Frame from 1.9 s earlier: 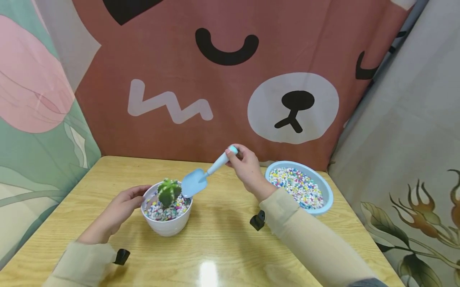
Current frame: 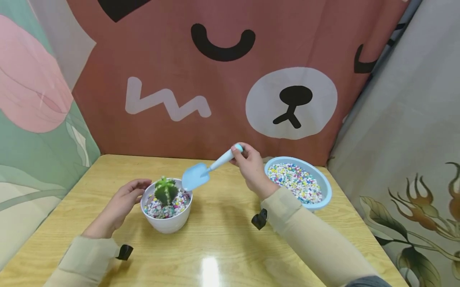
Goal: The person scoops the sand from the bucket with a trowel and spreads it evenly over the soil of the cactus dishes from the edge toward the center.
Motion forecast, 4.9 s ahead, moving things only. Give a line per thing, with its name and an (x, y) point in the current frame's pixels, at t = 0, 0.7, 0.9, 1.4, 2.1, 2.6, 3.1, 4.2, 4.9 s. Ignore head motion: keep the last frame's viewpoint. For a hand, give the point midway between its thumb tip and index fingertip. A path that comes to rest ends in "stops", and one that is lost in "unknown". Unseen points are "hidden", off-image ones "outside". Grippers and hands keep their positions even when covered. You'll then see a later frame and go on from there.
light blue plastic trowel: (210, 169) (207, 169) (210, 168) (222, 165) (249, 164) (262, 164) (276, 164) (302, 170) (318, 175)
left hand: (148, 184) (149, 185) (149, 184) (143, 175) (147, 161) (166, 157) (202, 165) (248, 183) (264, 183)
right hand: (233, 147) (228, 148) (234, 146) (251, 147) (279, 149) (293, 151) (308, 153) (336, 161) (353, 167)

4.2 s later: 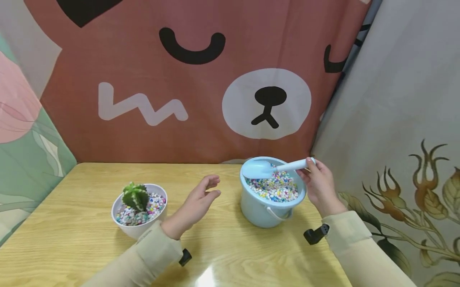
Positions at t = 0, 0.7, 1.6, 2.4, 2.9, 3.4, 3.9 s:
light blue plastic trowel: (277, 168) (292, 173) (311, 174) (302, 173) (285, 179) (286, 180) (292, 176)
left hand: (222, 183) (239, 183) (247, 180) stops
right hand: (308, 158) (324, 163) (345, 163) (331, 156) (312, 168) (316, 168) (321, 168)

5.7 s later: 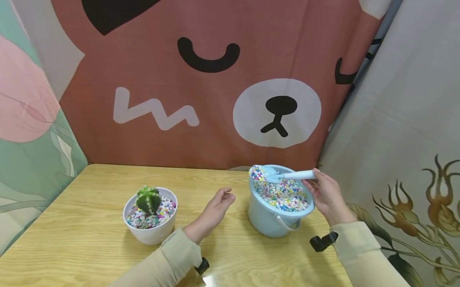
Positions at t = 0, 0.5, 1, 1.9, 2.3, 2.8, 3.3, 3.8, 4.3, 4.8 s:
light blue plastic trowel: (282, 175) (273, 173) (263, 172) (251, 171) (243, 171) (235, 172) (224, 174) (219, 174) (210, 176) (203, 179)
left hand: (235, 192) (229, 191) (222, 187) (162, 155) (116, 155) (120, 183) (132, 195) stops
right hand: (314, 169) (306, 166) (297, 164) (283, 162) (276, 161) (267, 161) (257, 161) (251, 162) (241, 162) (233, 164)

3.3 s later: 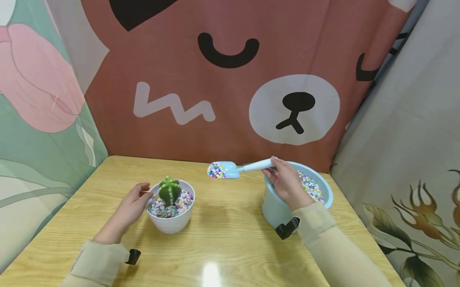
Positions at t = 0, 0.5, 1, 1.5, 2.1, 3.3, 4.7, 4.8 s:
light blue plastic trowel: (240, 169) (235, 169) (226, 171) (219, 173) (218, 177) stops
left hand: (152, 187) (154, 189) (155, 190) (153, 190) (154, 189) (152, 198) (153, 192) (153, 192)
right hand: (273, 158) (267, 159) (257, 158) (249, 160) (246, 163) (244, 164) (242, 158) (242, 158)

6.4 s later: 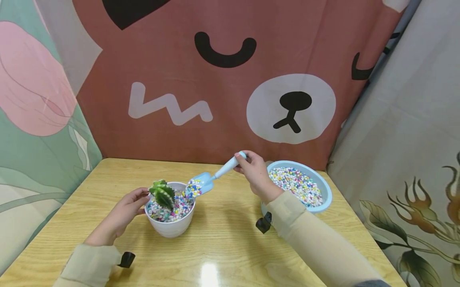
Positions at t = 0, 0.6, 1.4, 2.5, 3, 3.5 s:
right hand: (238, 154) (235, 153) (234, 152) (228, 150) (224, 148) unknown

